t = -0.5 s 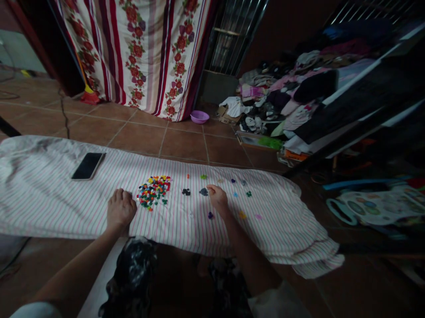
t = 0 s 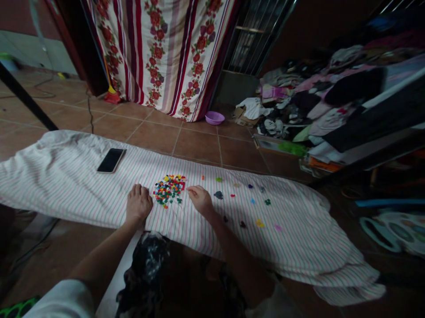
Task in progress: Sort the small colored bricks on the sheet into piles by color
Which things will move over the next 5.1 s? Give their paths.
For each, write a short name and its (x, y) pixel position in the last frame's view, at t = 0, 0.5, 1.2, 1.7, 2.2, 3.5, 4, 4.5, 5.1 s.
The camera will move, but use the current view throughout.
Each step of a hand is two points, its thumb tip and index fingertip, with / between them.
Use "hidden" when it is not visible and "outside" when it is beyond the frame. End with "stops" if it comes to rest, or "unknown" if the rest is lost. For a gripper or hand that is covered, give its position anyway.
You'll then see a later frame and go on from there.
small black brick: hidden hidden (167, 184) (193, 186) (201, 189) (200, 191) hidden hidden hidden
right hand: (190, 191)/(186, 190) (170, 187)/(166, 185) (169, 187)/(166, 184) (196, 189)/(192, 185) (204, 192)/(198, 188) (200, 194)/(196, 190) (204, 197)/(200, 189) (185, 191)/(181, 189) (165, 183)/(162, 183)

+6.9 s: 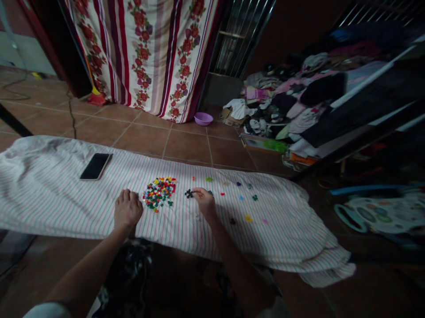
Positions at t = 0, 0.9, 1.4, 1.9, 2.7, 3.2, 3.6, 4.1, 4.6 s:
right hand: (195, 194)/(192, 191) (195, 191)/(189, 187) (195, 192)/(189, 187) (190, 198)/(188, 188) (185, 194)/(185, 192) (188, 193)/(185, 190) (188, 192)/(185, 193) (192, 190)/(187, 189) (172, 188)/(167, 188)

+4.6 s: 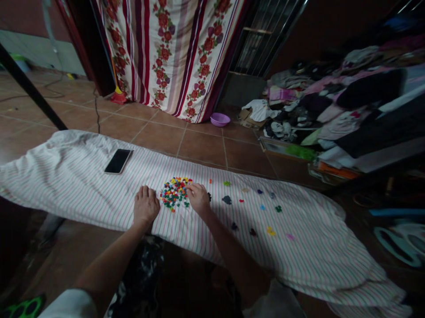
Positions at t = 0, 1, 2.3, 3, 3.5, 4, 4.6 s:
small brown brick: hidden hidden (177, 184) (191, 203) (239, 223) (251, 231) (251, 231)
left hand: (155, 197)/(154, 194) (155, 197)/(154, 193) (155, 198)/(154, 194) (156, 198)/(154, 194) (156, 204)/(154, 197) (158, 208)/(155, 203) (157, 207)/(154, 201)
right hand: (189, 189)/(184, 188) (169, 186)/(169, 186) (176, 186)/(176, 184) (193, 207)/(190, 202) (241, 227)/(236, 220) (256, 235)/(250, 228) (256, 233)/(249, 227)

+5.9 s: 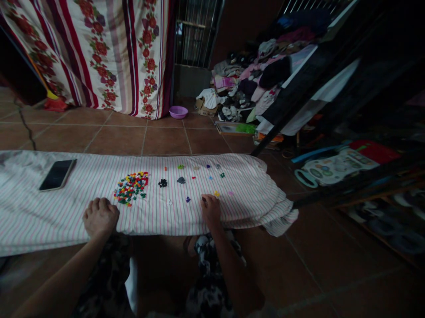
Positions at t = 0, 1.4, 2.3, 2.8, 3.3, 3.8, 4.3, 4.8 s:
small brown brick: hidden hidden hidden hidden hidden (128, 181) (157, 195) (181, 196)
right hand: (203, 200)/(201, 197) (203, 198)/(202, 196) (154, 195)/(150, 194) (129, 182)/(129, 184) (129, 182)/(130, 183) (129, 185)/(128, 184) (156, 198)/(154, 197) (181, 197)/(181, 196)

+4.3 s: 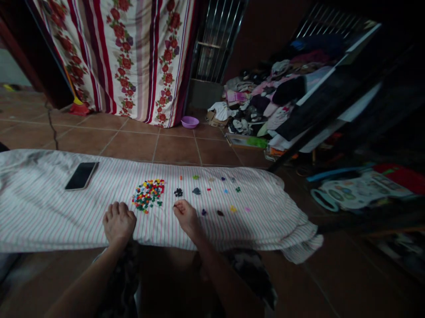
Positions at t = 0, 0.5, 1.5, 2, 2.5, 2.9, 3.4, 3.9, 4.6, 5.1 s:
small brown brick: (175, 206) (199, 210) (220, 212) (223, 211) (219, 212) hidden hidden hidden hidden hidden
right hand: (174, 209)/(172, 208) (200, 211)/(198, 210) (223, 212)/(219, 212) (223, 213)/(221, 209) (220, 214)/(217, 211) (220, 213)/(218, 212) (220, 212)/(218, 211) (224, 210)/(221, 211) (166, 200)/(162, 200) (141, 190)/(141, 191)

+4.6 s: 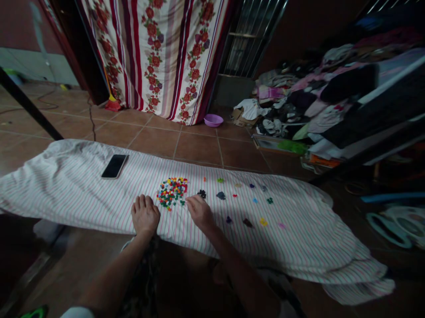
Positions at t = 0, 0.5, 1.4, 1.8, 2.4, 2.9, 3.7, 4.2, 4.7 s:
small brown brick: hidden hidden (161, 186) (172, 187) (231, 205) (249, 221) stops
right hand: (190, 201)/(185, 200) (165, 187)/(164, 188) (163, 186)/(163, 187) (172, 191)/(171, 189) (233, 210)/(229, 205) (254, 225)/(248, 220) (251, 226)/(246, 219) (247, 224)/(243, 220) (248, 224)/(244, 219)

